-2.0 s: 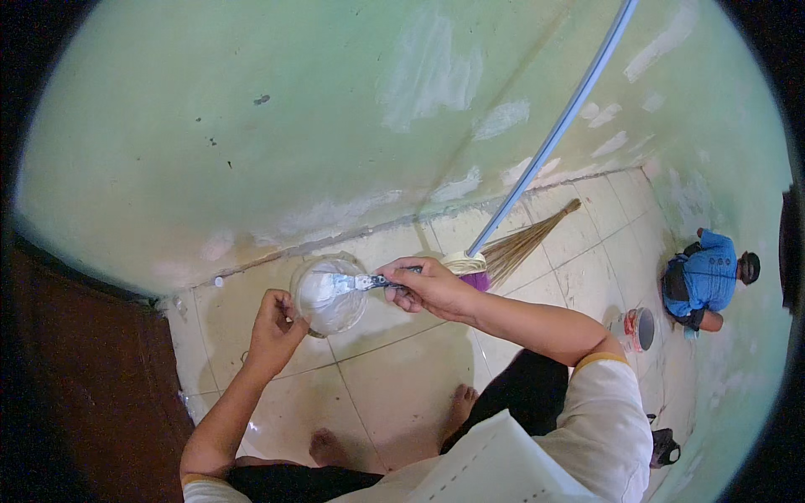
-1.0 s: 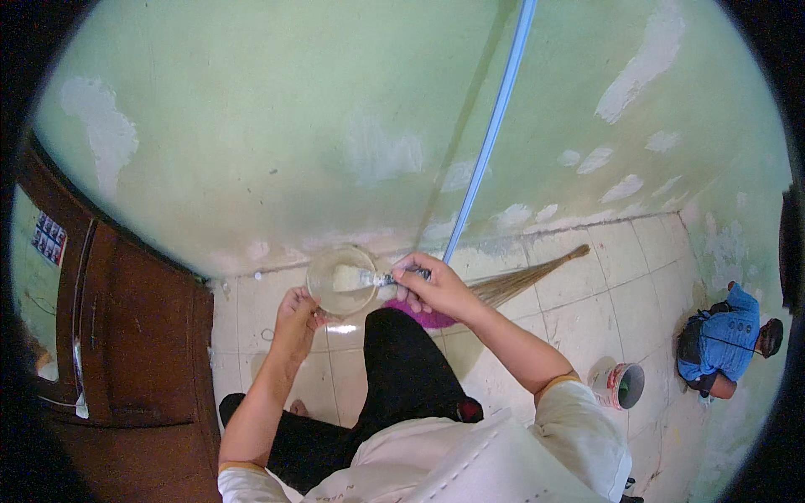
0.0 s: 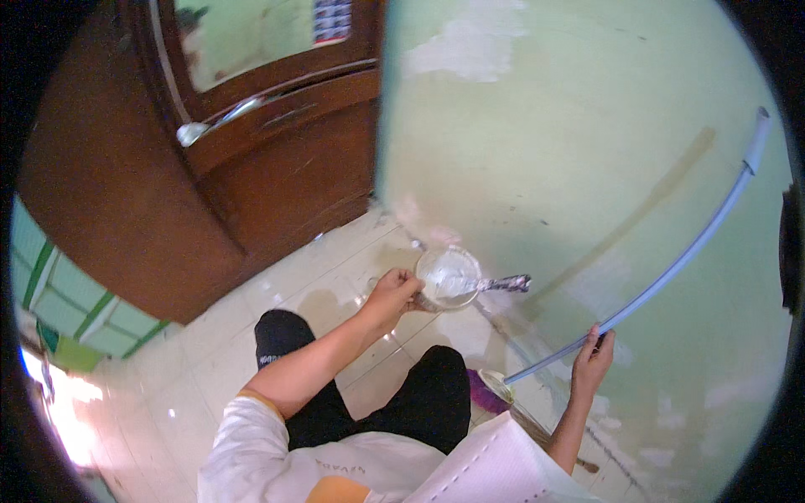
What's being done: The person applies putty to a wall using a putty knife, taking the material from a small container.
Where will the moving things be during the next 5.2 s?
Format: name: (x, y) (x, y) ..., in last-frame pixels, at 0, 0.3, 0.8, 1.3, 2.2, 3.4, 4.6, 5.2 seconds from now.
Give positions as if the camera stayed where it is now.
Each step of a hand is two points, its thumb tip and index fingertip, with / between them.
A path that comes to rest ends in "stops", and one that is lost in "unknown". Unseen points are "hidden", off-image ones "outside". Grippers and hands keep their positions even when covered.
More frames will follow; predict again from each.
small clear plastic putty container: (448, 278) (449, 286) (579, 371) (621, 462) (624, 469) (646, 427) (655, 422) (680, 403)
putty knife with dark handle: (484, 285) (494, 280) (608, 342) (641, 442) (640, 448) (661, 417) (677, 432) (700, 420)
broom with blue handle and purple bristles: (639, 302) (668, 358) (700, 488) hidden (702, 387) (654, 309) (587, 283) (587, 283)
left hand: (422, 281)/(417, 279) (416, 298)/(423, 301) (561, 393)/(557, 381) (607, 478)/(608, 468) (612, 490)/(611, 480) (635, 440)/(634, 437) (644, 429)/(640, 425) (667, 407)/(665, 399)
right hand: (595, 330)/(596, 335) (654, 371)/(654, 364) (697, 489)/(697, 486) unknown

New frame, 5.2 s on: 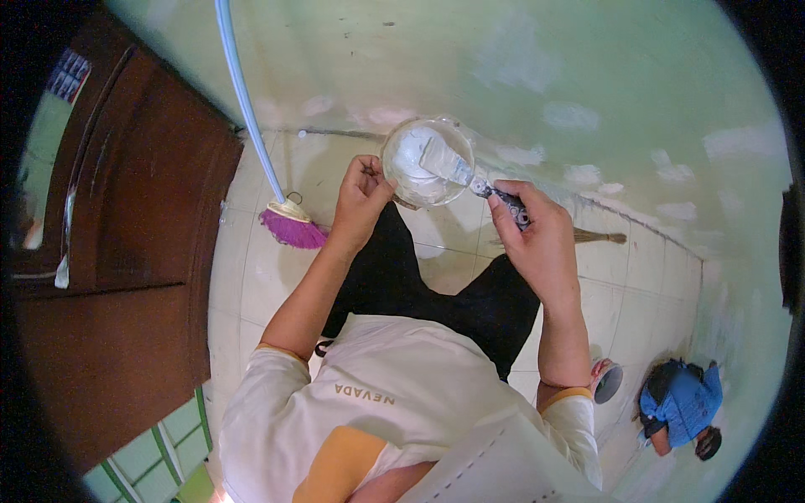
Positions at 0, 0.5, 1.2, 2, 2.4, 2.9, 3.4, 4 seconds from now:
small clear plastic putty container: (428, 161) (417, 143) (377, 130) (337, 117) (338, 100) (317, 102) (296, 116) (259, 122)
putty knife with dark handle: (473, 181) (451, 167) (428, 149) (388, 110) (351, 132) (311, 145) (297, 143) (578, 7)
left hand: (394, 182)/(381, 171) (390, 175)/(373, 157) (366, 166)/(347, 149) (323, 151)/(306, 134) (317, 147)/(295, 130) (294, 145)/(280, 132) (272, 149)/(266, 140) (239, 152)/(234, 148)
right hand: (497, 203)/(503, 189) (467, 204)/(475, 178) (448, 188)/(440, 153) (429, 148)/(402, 115) (376, 170)/(377, 139) (323, 179)/(330, 153) (334, 181)/(329, 163) (542, 37)/(564, 30)

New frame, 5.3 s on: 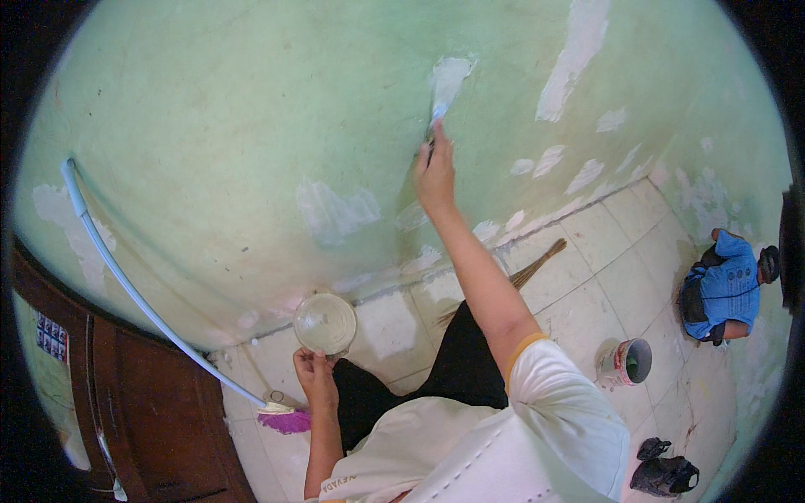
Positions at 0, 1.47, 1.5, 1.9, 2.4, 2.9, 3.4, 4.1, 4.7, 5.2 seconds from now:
small clear plastic putty container: (324, 323) (320, 330) (321, 329) (318, 330) (319, 330) (315, 334) (315, 334) (316, 334) (313, 332) (297, 321)
putty knife with dark handle: (439, 109) (456, 98) (450, 101) (462, 102) (464, 103) (428, 172) (430, 159) (446, 185) (463, 184) (349, 322)
left hand: (320, 350)/(312, 349) (315, 358)/(306, 356) (315, 357)/(307, 356) (313, 358)/(304, 356) (313, 359)/(305, 358) (311, 362)/(303, 362) (311, 361)/(303, 358) (309, 362)/(302, 360) (307, 360)/(300, 357) (295, 351)/(285, 347)
right hand: (425, 146)/(440, 122) (434, 132)/(454, 111) (431, 132)/(451, 110) (436, 135)/(458, 117) (442, 135)/(462, 115) (429, 197)/(422, 197) (436, 170)/(427, 184) (450, 191)/(446, 207) (466, 195)/(460, 210) (385, 333)/(373, 315)

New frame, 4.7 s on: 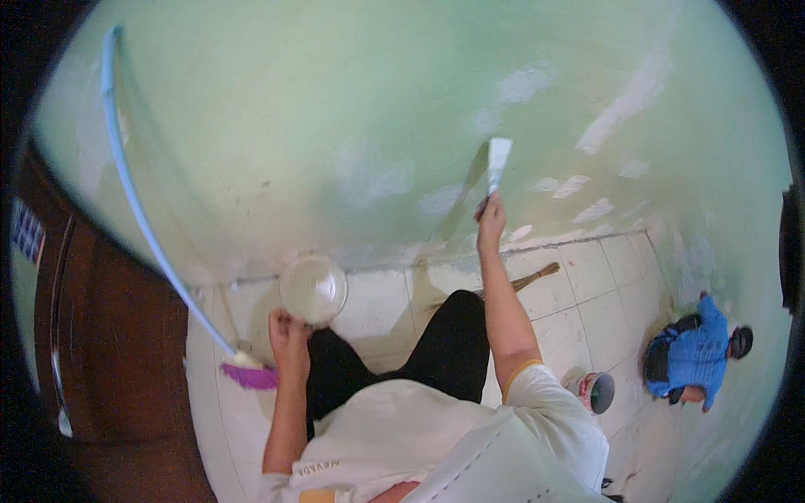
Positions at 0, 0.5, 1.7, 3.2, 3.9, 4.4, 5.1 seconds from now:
small clear plastic putty container: (313, 288) (302, 272) (316, 261) (300, 282) (313, 290) (313, 290) (325, 289)
putty knife with dark handle: (493, 182) (369, 284) (339, 290) (537, 150) (517, 122) (529, 117) (473, 145)
left hand: (300, 315)/(292, 311) (293, 303)/(282, 296) (316, 300)/(295, 293) (294, 310)/(288, 308) (304, 318)/(297, 316) (304, 320)/(296, 317) (315, 316)/(306, 313)
right hand: (494, 194)/(483, 206) (407, 304)/(397, 283) (360, 308)/(353, 286) (537, 176)/(535, 163) (500, 150)/(514, 139) (509, 143)/(524, 133) (456, 168)/(473, 157)

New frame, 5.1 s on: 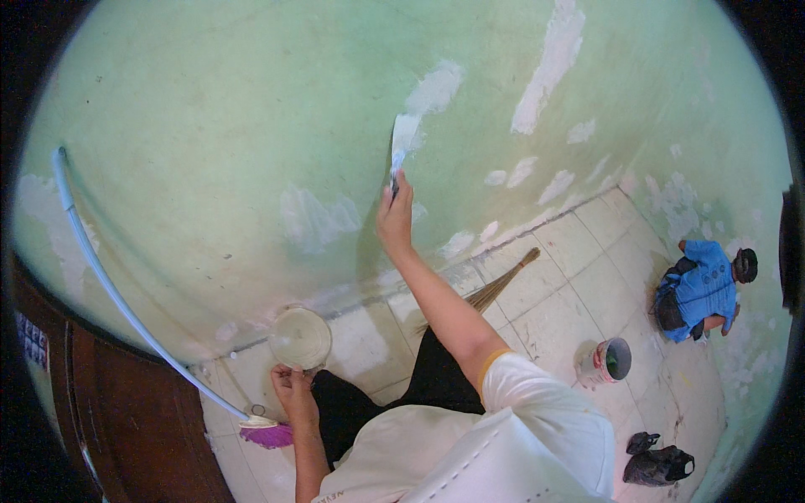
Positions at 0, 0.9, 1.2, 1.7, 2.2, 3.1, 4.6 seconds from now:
small clear plastic putty container: (299, 338) (295, 339) (295, 340) (300, 338) (300, 338) (301, 335) (254, 312)
putty knife with dark handle: (399, 158) (409, 139) (437, 125) (429, 138) (420, 145) (394, 168) (278, 315)
left hand: (296, 366)/(289, 365) (293, 367)/(286, 366) (293, 369)/(284, 369) (296, 366)/(288, 366) (297, 367)/(288, 365) (299, 364)/(290, 363) (269, 351)/(243, 349)
right hand: (388, 187)/(403, 170) (394, 164)/(412, 148) (417, 155)/(435, 141) (410, 173)/(429, 157) (403, 179)/(419, 163) (382, 199)/(397, 182) (317, 334)/(296, 315)

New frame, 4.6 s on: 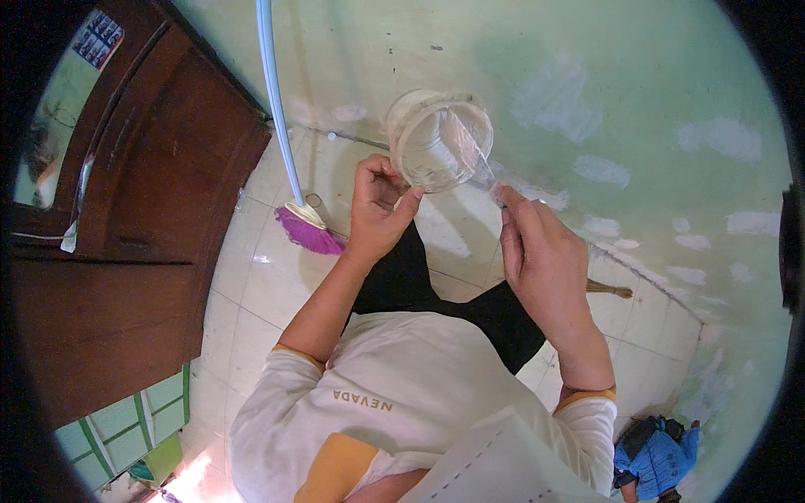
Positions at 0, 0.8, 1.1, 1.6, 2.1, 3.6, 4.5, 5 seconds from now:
small clear plastic putty container: (439, 141) (449, 141) (438, 135) (448, 135) (453, 133) (502, 158) (489, 172) (488, 173)
putty knife with dark handle: (483, 174) (480, 188) (468, 189) (478, 190) (486, 186) (525, 192) (722, 214) (711, 170)
left hand: (420, 190)/(392, 167) (438, 199)/(408, 178) (427, 192)/(398, 172) (440, 189)/(410, 162) (447, 187)/(419, 162) (479, 196)/(463, 174) (467, 196)/(458, 186) (465, 196)/(457, 187)
right hand: (507, 227)/(506, 192) (499, 235)/(501, 198) (490, 228)/(487, 204) (499, 225)/(495, 204) (505, 219)/(506, 200) (537, 230)/(533, 214) (711, 223)/(716, 219) (690, 171)/(703, 175)

